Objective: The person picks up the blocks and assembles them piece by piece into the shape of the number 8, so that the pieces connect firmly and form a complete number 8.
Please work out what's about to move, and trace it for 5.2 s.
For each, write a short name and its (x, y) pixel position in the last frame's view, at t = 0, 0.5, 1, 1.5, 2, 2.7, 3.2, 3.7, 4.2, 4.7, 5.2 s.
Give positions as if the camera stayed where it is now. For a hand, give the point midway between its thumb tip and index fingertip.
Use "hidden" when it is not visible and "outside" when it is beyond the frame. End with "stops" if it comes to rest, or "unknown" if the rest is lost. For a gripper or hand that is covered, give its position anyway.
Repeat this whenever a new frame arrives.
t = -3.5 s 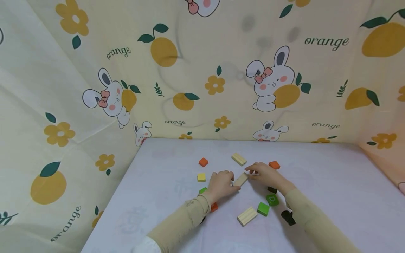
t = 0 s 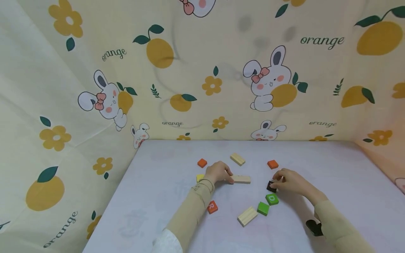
black K block: (271, 186) (268, 186) (263, 186) (258, 186) stops
right hand: (275, 184) (274, 188) (268, 187) (264, 186) (261, 185) (260, 185) (261, 186) (259, 185) (259, 186) (266, 175) (277, 163)

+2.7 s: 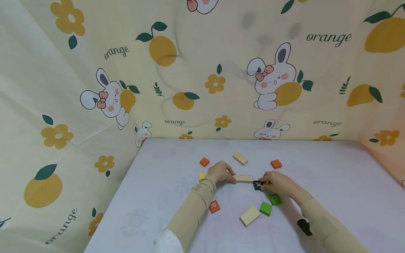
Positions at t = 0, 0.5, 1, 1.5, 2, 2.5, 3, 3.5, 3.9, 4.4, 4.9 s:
plain orange square block: (276, 164) (276, 164) (276, 164) (276, 164) (276, 164) (276, 164) (275, 164) (270, 167) (262, 170) (255, 173) (255, 173)
right hand: (263, 185) (264, 186) (262, 185) (262, 186) (270, 175) (281, 163) (281, 164) (276, 167) (268, 170) (262, 173) (261, 173)

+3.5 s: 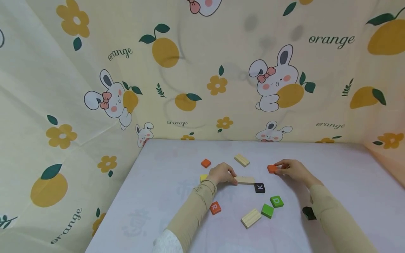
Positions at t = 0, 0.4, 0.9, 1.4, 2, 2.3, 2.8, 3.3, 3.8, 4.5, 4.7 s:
plain orange square block: (272, 169) (263, 172) (257, 174) stops
left hand: (240, 180) (240, 180) (240, 180) (240, 180) (241, 180) (240, 180) (238, 179) (226, 165) (212, 161) stops
right hand: (278, 169) (269, 172) (263, 175) stops

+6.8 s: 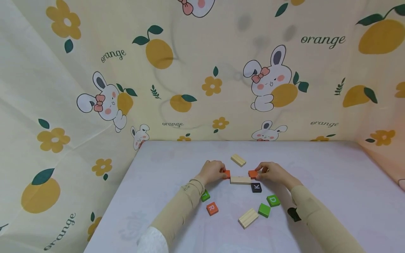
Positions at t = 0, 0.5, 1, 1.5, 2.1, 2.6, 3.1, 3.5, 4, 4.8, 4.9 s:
green T block: (205, 195) (205, 195) (205, 195) (205, 195) (204, 196) (205, 196) (209, 195) (218, 191) (224, 188) stops
left hand: (230, 174) (230, 173) (230, 173) (217, 188) (208, 198) (205, 198) (209, 196) (217, 192) (225, 189) stops

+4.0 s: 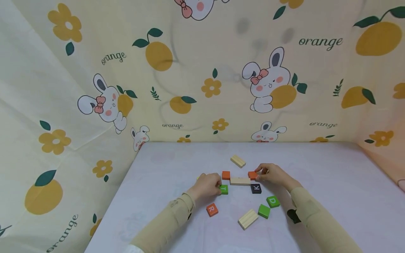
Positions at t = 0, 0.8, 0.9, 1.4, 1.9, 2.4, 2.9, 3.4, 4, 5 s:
right hand: (259, 175) (259, 175) (259, 175) (259, 176) (259, 176) (259, 176) (260, 177) (268, 184) (277, 196) (275, 200)

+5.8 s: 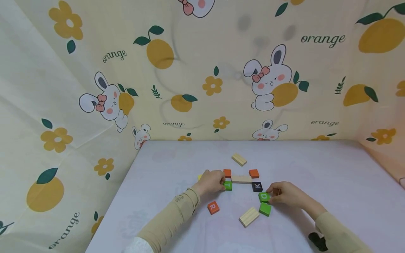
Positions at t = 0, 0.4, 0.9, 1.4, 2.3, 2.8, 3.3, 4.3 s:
orange R block: (213, 207) (213, 207) (213, 207) (213, 207) (213, 207) (213, 207) (213, 206) (228, 201)
left hand: (228, 187) (228, 186) (228, 185) (228, 185) (220, 200) (217, 207) (217, 208) (232, 204)

